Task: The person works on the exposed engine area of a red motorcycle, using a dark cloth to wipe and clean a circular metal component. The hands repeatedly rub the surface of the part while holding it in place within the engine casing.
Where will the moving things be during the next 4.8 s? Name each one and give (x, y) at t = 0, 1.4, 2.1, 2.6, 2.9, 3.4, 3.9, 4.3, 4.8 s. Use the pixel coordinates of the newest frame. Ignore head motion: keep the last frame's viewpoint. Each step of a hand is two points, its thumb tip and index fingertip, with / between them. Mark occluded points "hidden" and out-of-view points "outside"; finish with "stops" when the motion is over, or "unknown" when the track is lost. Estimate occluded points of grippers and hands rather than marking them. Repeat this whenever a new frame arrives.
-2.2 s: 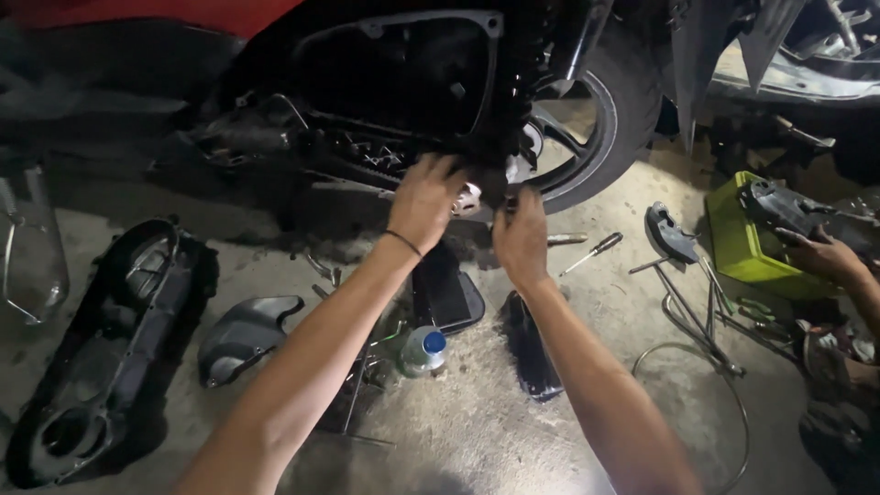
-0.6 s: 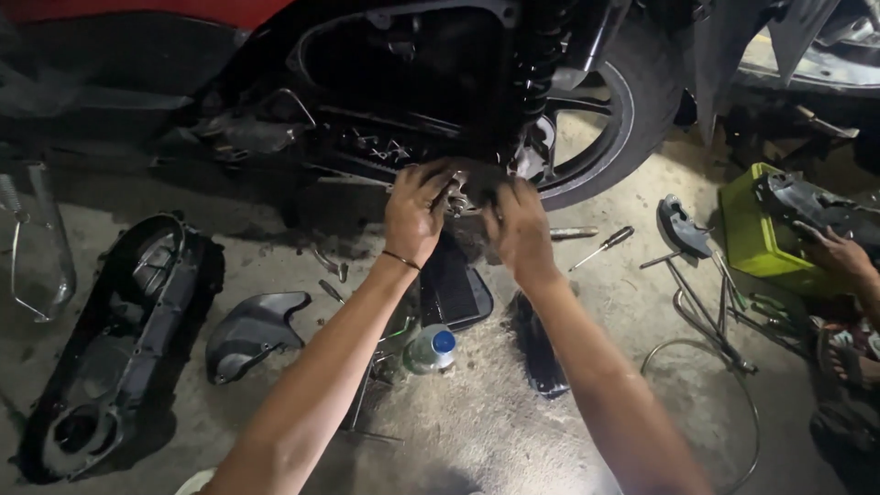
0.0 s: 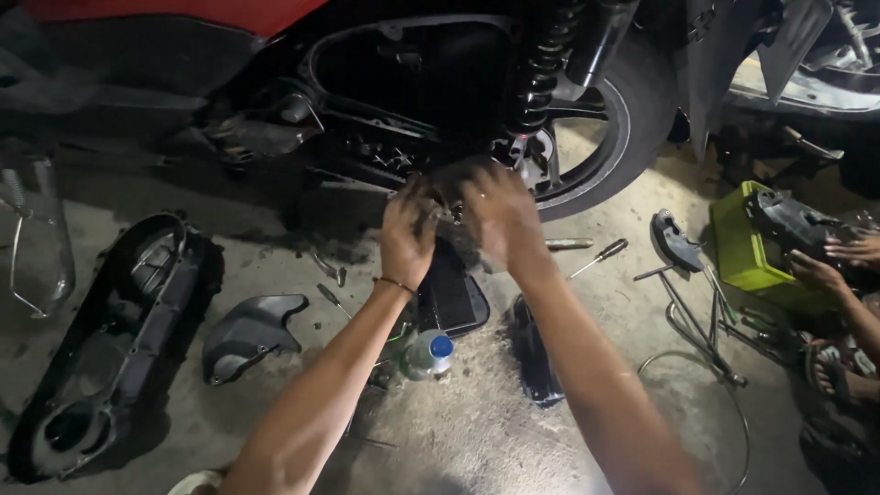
dark cloth: (459, 180) (533, 188) (530, 199) (484, 209) (517, 217) (481, 208) (464, 190) (502, 207) (434, 208)
left hand: (435, 205)/(425, 186) (447, 224)/(434, 190) (441, 218)/(435, 195) (437, 220)/(431, 217) (450, 215)/(441, 214) (440, 215)/(434, 193) (441, 217)/(436, 189) (417, 202)/(417, 191) (415, 225)/(414, 220)
right hand: (470, 203)/(474, 184) (518, 211)/(535, 186) (518, 218)/(541, 199) (483, 236)/(491, 221) (514, 232)/(532, 221) (479, 227)/(495, 217) (467, 210)/(481, 200) (492, 215)/(518, 205) (431, 247)/(425, 230)

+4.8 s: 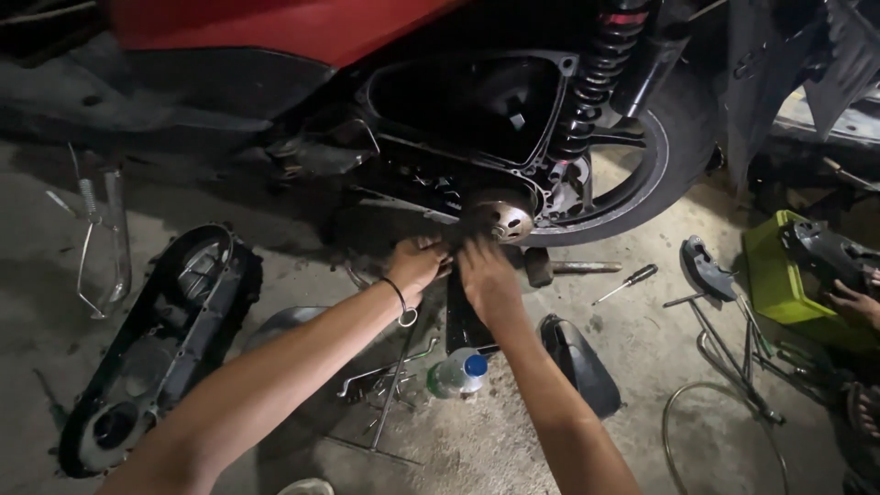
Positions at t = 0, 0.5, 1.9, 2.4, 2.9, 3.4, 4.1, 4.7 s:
dark cloth: (470, 231) (551, 236) (511, 204) (539, 215) (462, 257) (470, 226) (472, 233) (481, 253)
left hand: (453, 247)/(452, 242) (457, 254)/(454, 254) (415, 243)/(446, 256) (412, 242)/(442, 255) (452, 255)/(451, 256) (459, 223)/(450, 219) (464, 249)/(460, 233) (483, 261)/(481, 264)
right hand: (466, 269)/(461, 252) (536, 253)/(559, 242) (500, 230)/(507, 208) (533, 236)/(549, 221) (470, 252)/(464, 253) (470, 282)/(477, 266) (482, 269)/(477, 268) (498, 254)/(493, 261)

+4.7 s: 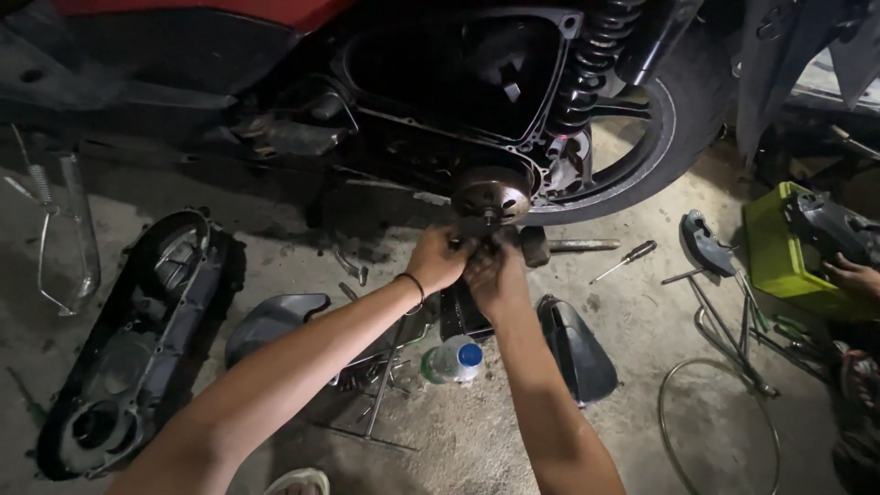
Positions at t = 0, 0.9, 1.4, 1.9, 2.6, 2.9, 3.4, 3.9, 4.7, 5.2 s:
dark cloth: (474, 234) (473, 182) (530, 188) (519, 184) (450, 209) (482, 193) (533, 199) (487, 188) (464, 207) (481, 200)
left hand: (476, 243)/(474, 246) (433, 206)/(446, 212) (426, 213)/(438, 221) (407, 215)/(422, 220) (436, 212)/(434, 210) (472, 195)/(469, 183) (450, 188)/(457, 171) (433, 199)/(432, 187) (455, 207)/(444, 201) (461, 201)/(467, 184)
right hand: (492, 234)/(486, 242) (463, 208)/(476, 193) (523, 215)/(539, 184) (511, 210)/(531, 186) (463, 235)/(458, 238) (503, 234)/(538, 226) (525, 219)/(550, 208) (475, 222)/(480, 215) (471, 251)/(471, 240) (475, 242)/(485, 215)

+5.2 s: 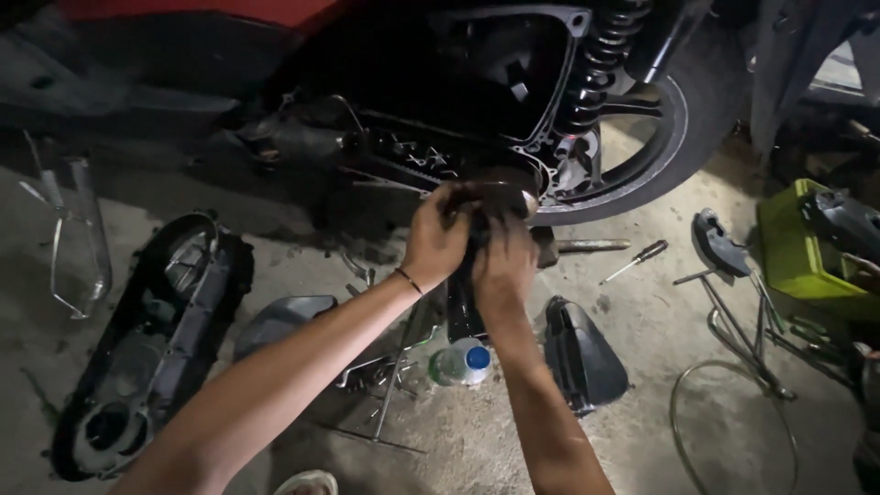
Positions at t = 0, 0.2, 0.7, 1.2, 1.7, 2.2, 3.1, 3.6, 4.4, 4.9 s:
dark cloth: (487, 202) (499, 213) (531, 223) (523, 226) (469, 215) (494, 210) (461, 221) (489, 192) (521, 230) (467, 229)
left hand: (466, 204)/(473, 186) (455, 215)/(458, 204) (464, 245)/(469, 252) (456, 249)/(460, 254) (466, 226)/(454, 212) (477, 239)/(490, 215) (464, 233)/(463, 229) (483, 207)/(473, 195) (447, 226)/(441, 213) (442, 230)/(441, 224)
right hand: (481, 245)/(491, 217) (488, 249)/(515, 223) (520, 235)/(556, 226) (504, 234)/(533, 226) (472, 246)/(470, 245) (496, 233)/(508, 217) (475, 231)/(470, 233) (505, 249)/(526, 231) (512, 242)/(541, 232) (488, 232)/(480, 234)

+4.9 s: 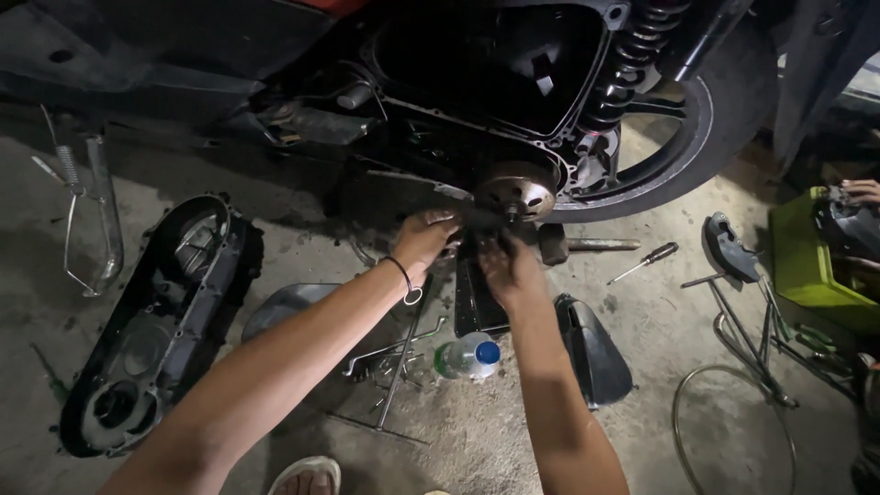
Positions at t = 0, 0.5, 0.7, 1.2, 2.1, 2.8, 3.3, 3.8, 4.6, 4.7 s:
dark cloth: (484, 223) (556, 189) (512, 170) (559, 194) (521, 184) (501, 190) (512, 225) (500, 198) (533, 222) (529, 222)
left hand: (460, 222)/(459, 217) (455, 232)/(455, 230) (459, 229)/(457, 228) (452, 235)/(452, 230) (503, 182)/(505, 171) (468, 183)/(467, 167) (459, 231)/(455, 223) (496, 212)/(500, 197) (466, 210)/(464, 207) (464, 226)/(466, 226)
right hand: (504, 227)/(495, 229) (559, 202)/(573, 188) (502, 207)/(506, 180) (556, 222)/(570, 208) (533, 225)/(565, 223) (502, 219)/(497, 211) (501, 237)/(514, 230) (490, 255)/(489, 244) (531, 233)/(550, 224) (517, 234)/(536, 231)

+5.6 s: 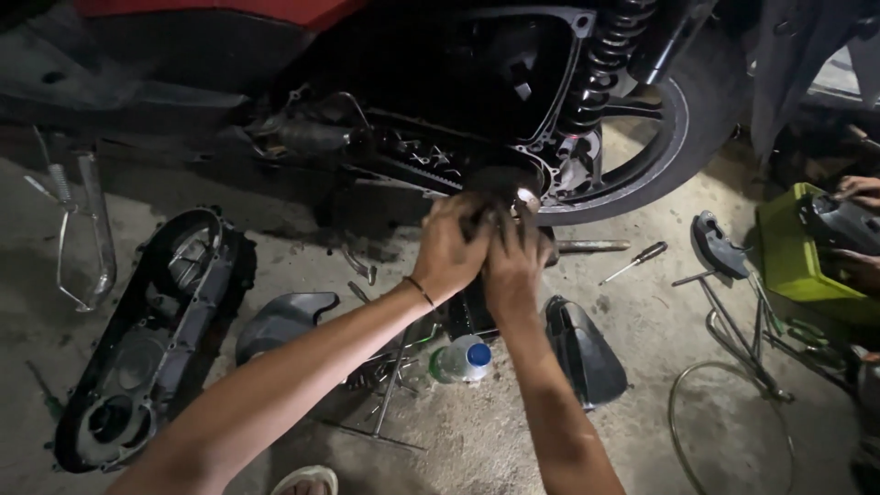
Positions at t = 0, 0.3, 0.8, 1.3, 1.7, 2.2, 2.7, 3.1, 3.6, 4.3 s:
dark cloth: (492, 195) (506, 199) (507, 229) (474, 200) (494, 188) (541, 190) (496, 179) (542, 202) (469, 185) (558, 201)
left hand: (490, 211)/(487, 205) (462, 204)/(454, 198) (439, 248)/(444, 249) (465, 218)/(460, 210) (480, 203)/(479, 205) (452, 207)/(456, 208) (437, 196)/(444, 193) (439, 204)/(440, 201) (418, 202)/(419, 199) (443, 207)/(441, 199)
right hand: (484, 237)/(487, 215) (509, 225)/(516, 215) (504, 247)/(512, 241) (476, 259)/(476, 238) (498, 243)/(495, 207) (528, 223)/(547, 197) (484, 215)/(496, 189) (529, 219)/(553, 198) (466, 216)/(461, 202) (551, 224)/(564, 212)

